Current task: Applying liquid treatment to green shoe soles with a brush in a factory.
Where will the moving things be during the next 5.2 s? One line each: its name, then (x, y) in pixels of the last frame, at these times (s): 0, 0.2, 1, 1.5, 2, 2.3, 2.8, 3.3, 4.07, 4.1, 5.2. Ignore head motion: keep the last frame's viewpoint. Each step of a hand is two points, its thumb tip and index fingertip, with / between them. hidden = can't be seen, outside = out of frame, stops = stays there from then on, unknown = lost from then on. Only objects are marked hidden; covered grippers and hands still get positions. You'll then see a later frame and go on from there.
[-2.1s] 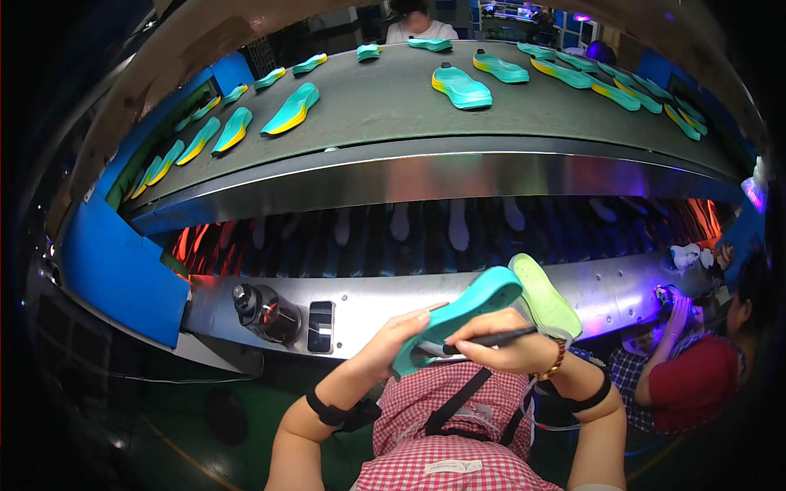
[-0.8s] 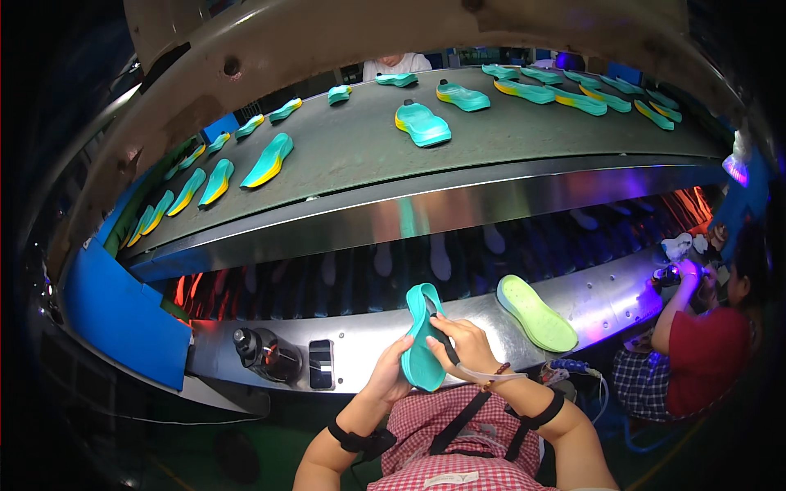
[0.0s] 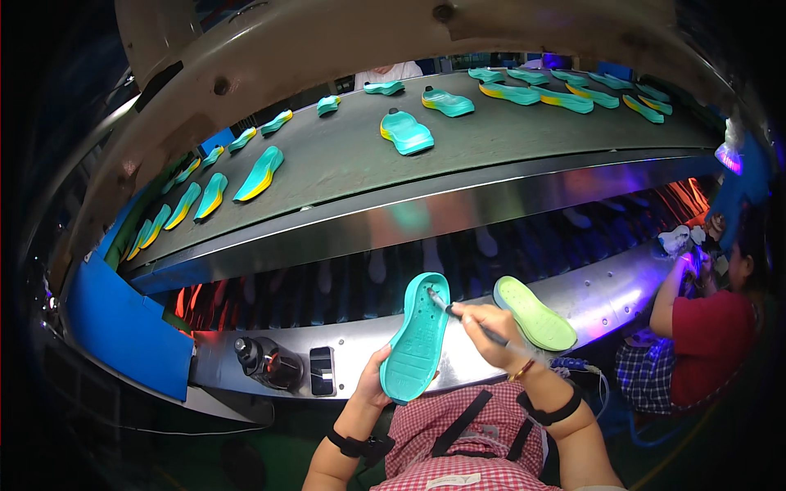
black-handled brush with tube: (474, 322) (452, 364) (528, 317) (542, 325) (549, 329) (542, 331) (491, 321) (495, 365) (495, 368) (496, 378) (513, 382)
teal and yellow shoe sole: (418, 338) (414, 333) (345, 149) stops
teal and yellow shoe sole: (407, 133) (407, 133) (407, 133) (406, 133) (408, 199) (414, 320) (460, 355) (440, 350) (421, 336) (418, 337) (484, 327)
left hand: (390, 345)/(421, 337) (387, 341)/(413, 333) (327, 160)/(357, 165) (423, 156)/(408, 147) (387, 238)/(379, 224) (392, 324)/(433, 310) (416, 340)/(468, 329) (395, 336)/(446, 325) (362, 337)/(427, 313) (358, 337)/(425, 311) (444, 343)/(469, 340)
right hand: (467, 320)/(460, 312) (450, 367)/(441, 354) (562, 317)/(538, 310) (543, 331)/(539, 316) (548, 330)/(546, 320) (542, 332)/(539, 322) (483, 325)/(479, 316) (488, 380)/(478, 369) (491, 383)/(481, 370) (489, 391)/(478, 379) (509, 391)/(494, 382)

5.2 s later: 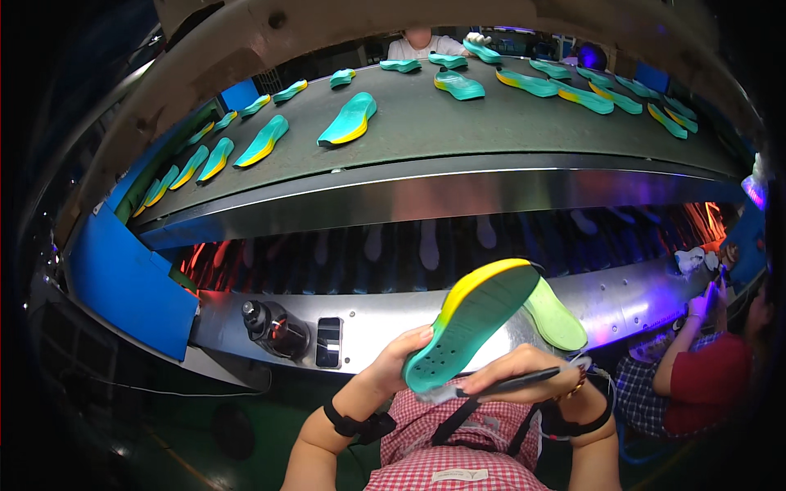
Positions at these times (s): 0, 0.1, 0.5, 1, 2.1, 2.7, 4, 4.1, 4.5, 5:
black-handled brush with tube: (491, 387) (505, 378) (513, 375) (532, 357) (495, 388) (512, 356) (526, 380) (539, 382) (539, 377) (557, 369)
teal and yellow shoe sole: (470, 322) (475, 326) (476, 353) (461, 348) (433, 339) (434, 314) (467, 291) (481, 297) (512, 348) (499, 352)
left hand: (427, 332)/(456, 332) (431, 333)/(459, 334) (440, 345)/(464, 352) (410, 343)/(440, 344) (381, 318)/(440, 297) (388, 315)/(439, 291) (423, 308)/(472, 294) (432, 307)/(479, 300) (491, 340)/(507, 339) (479, 346)/(496, 342)
right hand: (485, 395)/(471, 383) (494, 402)/(478, 392) (507, 392)/(491, 382) (519, 370)/(508, 355) (480, 396)/(470, 381) (513, 363)/(505, 350) (520, 396)/(510, 384) (530, 402)/(519, 390) (536, 390)/(521, 382) (554, 378)/(536, 374)

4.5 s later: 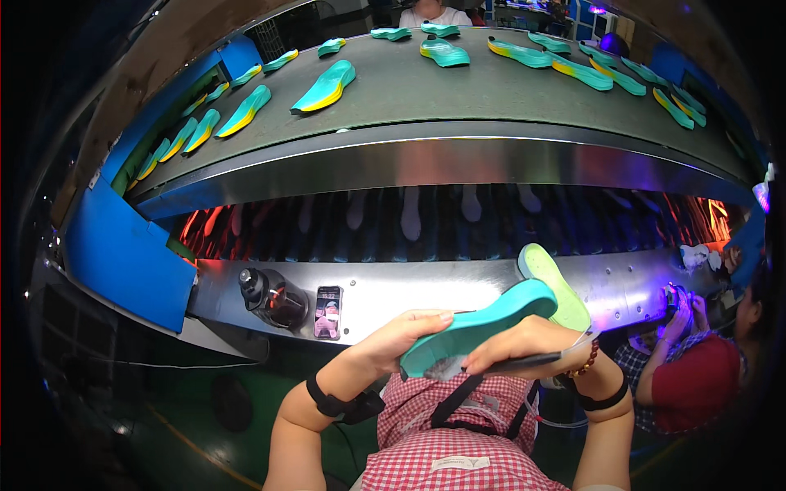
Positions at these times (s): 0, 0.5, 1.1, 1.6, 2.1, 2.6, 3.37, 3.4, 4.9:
black-handled brush with tube: (497, 365) (522, 358) (496, 340) (510, 288) (563, 293) (551, 289) (539, 288) (538, 288) (541, 308)
teal and yellow shoe sole: (476, 329) (463, 331) (467, 302) (465, 308) (427, 154) (386, 79) stops
left hand: (451, 317)/(472, 318) (439, 323)/(461, 320) (437, 304)/(460, 293) (446, 310)/(463, 295) (378, 161)/(433, 148) (531, 297)/(535, 294) (519, 291)/(522, 294) (519, 292)/(521, 294) (463, 94)/(461, 92)
right hand: (493, 378)/(477, 368) (517, 367)/(498, 360) (488, 343)/(481, 330) (504, 289)/(505, 277) (582, 297)/(571, 287) (571, 296)/(560, 288) (559, 294)/(548, 287) (558, 294)/(547, 287) (539, 314)/(545, 303)

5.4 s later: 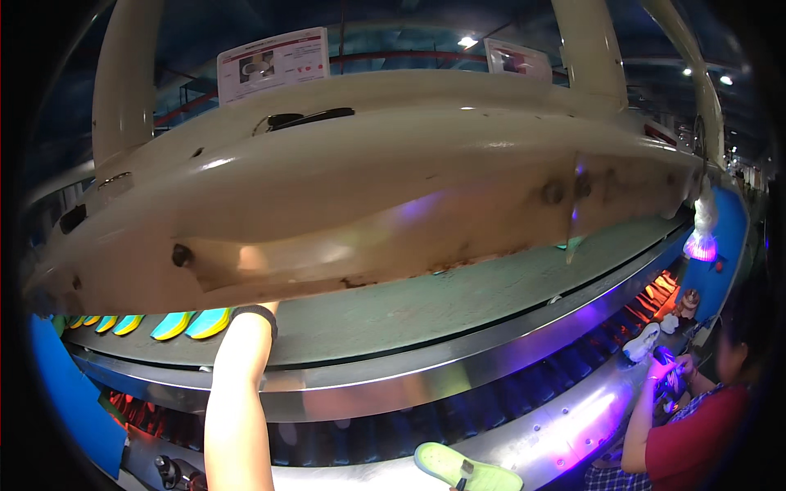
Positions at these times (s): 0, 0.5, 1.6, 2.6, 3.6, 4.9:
black-handled brush with tube: (463, 479) (461, 479) (483, 477) outside outside outside
teal and yellow shoe sole: hidden hidden (302, 433) outside outside outside
left hand: (318, 280)/(321, 263) (348, 286)/(351, 269) (285, 467)/(304, 446) outside outside outside
right hand: outside/(462, 490) outside/(465, 486) (499, 472)/(481, 470) outside outside outside

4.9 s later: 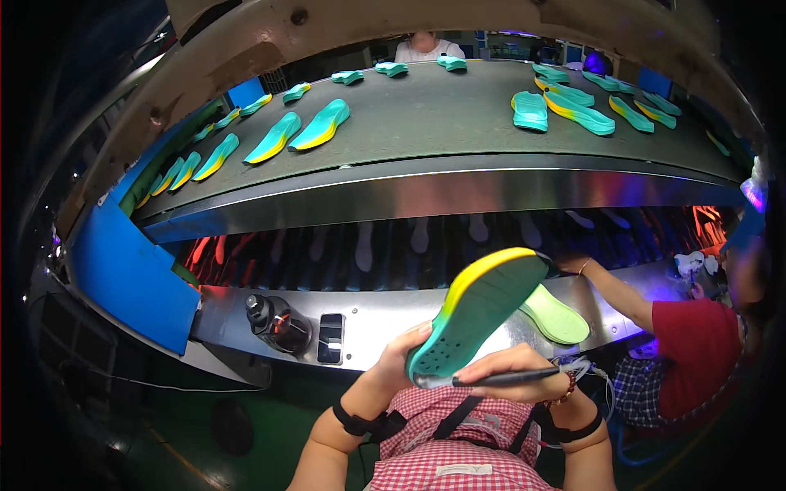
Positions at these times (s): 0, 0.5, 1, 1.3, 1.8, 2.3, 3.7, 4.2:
black-handled brush with tube: (489, 379) (522, 375) (526, 379) (514, 353) (513, 357) (521, 390) (534, 376) (545, 385)
teal and yellow shoe sole: (476, 312) (474, 353) (459, 339) (452, 355) (448, 348) (423, 329) (510, 309) (506, 347)
left hand: (427, 327)/(457, 324) (444, 343)/(464, 349) (414, 327)/(444, 331) (395, 313)/(459, 305) (381, 314)/(442, 289) (340, 310)/(415, 280) (451, 313)/(488, 309) (487, 342)/(498, 342)
right hand: (481, 387)/(470, 373) (515, 392)/(499, 384) (519, 386)/(509, 377) (502, 362)/(497, 347) (497, 375)/(491, 359) (511, 404)/(502, 393) (519, 390)/(510, 381) (547, 390)/(524, 390)

